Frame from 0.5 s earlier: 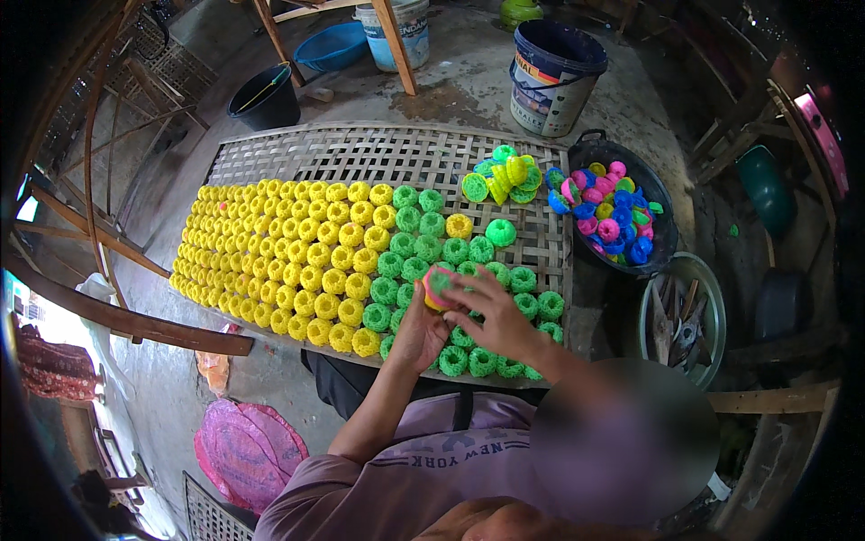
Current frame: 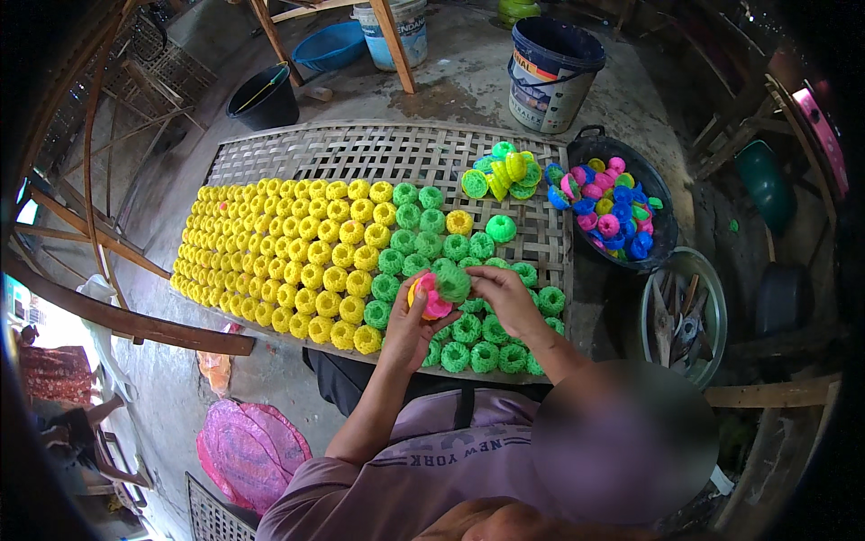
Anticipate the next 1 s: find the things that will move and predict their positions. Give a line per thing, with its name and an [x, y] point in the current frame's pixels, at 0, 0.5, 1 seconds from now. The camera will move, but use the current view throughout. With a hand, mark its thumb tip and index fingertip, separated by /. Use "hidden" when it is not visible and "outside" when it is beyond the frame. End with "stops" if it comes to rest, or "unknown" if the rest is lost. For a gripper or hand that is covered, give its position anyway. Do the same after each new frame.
green ring-shaped cracker: [451, 283] [546, 255] [547, 265]
left hand: [424, 289]/[428, 271] [441, 297]/[432, 272] [428, 288]/[420, 266]
right hand: [467, 282]/[456, 269] [546, 257]/[558, 237] [551, 266]/[558, 261]

